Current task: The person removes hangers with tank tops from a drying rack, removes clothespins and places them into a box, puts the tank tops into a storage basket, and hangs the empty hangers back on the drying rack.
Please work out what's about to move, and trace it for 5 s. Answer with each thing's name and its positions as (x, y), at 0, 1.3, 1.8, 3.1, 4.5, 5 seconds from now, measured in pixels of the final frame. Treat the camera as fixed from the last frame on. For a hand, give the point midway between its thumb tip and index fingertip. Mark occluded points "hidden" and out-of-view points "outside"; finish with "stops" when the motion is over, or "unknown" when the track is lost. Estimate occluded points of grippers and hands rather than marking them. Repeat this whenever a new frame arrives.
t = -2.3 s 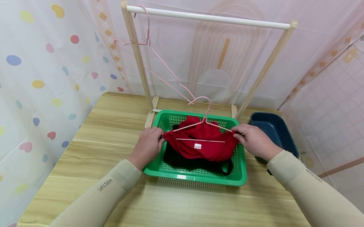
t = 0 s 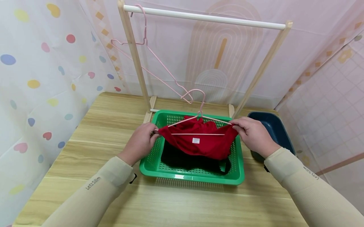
pink wire hanger: hidden (195, 121) (192, 121) (189, 120) (185, 119) (185, 119)

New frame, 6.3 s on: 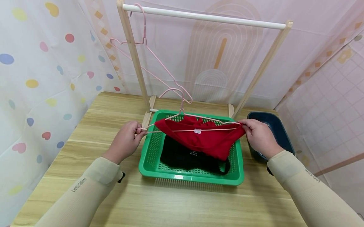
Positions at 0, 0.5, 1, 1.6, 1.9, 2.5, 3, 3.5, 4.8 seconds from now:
pink wire hanger: (184, 119) (183, 119) (183, 119) (182, 119) (182, 119) (182, 119) (182, 119) (183, 120) (193, 125)
left hand: (135, 134) (135, 134) (135, 134) (135, 134) (135, 134) (135, 135) (135, 135) (135, 135) (143, 136)
right hand: (231, 125) (231, 125) (231, 126) (230, 126) (229, 126) (228, 126) (227, 127) (226, 128) (220, 132)

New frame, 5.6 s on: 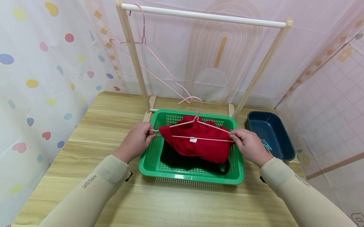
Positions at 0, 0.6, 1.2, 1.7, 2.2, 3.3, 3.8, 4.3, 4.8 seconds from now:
pink wire hanger: (196, 126) (197, 127) (197, 127) (198, 126) (200, 125) (201, 125) (203, 125) (205, 124) (208, 124)
left hand: (146, 136) (150, 135) (152, 132) (153, 129) (156, 126) (159, 127) (159, 127) (158, 126) (156, 125)
right hand: (220, 136) (221, 138) (221, 138) (222, 138) (223, 138) (224, 138) (226, 138) (229, 137) (232, 137)

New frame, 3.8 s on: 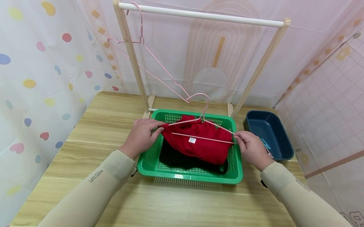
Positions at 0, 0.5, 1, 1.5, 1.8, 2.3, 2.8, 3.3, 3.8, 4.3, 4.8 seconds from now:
pink wire hanger: (201, 124) (204, 124) (207, 124) (209, 123) (211, 123) (213, 122) (215, 122) (217, 121) (219, 120) (222, 115) (221, 115)
right hand: (225, 138) (228, 137) (231, 136) (234, 137) (235, 136) (238, 136) (239, 135) (241, 135) stops

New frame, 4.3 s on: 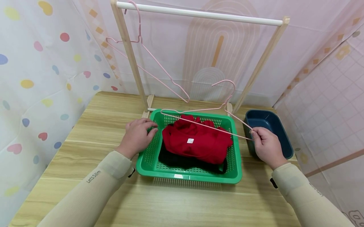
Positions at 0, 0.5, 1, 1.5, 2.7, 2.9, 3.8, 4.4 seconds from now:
pink wire hanger: (221, 114) (221, 114) (220, 113) (219, 113) (215, 92) (213, 85) (203, 58) (191, 50)
right hand: (242, 132) (242, 132) (241, 131) (241, 130) (236, 115) (235, 111) (225, 90) (216, 83)

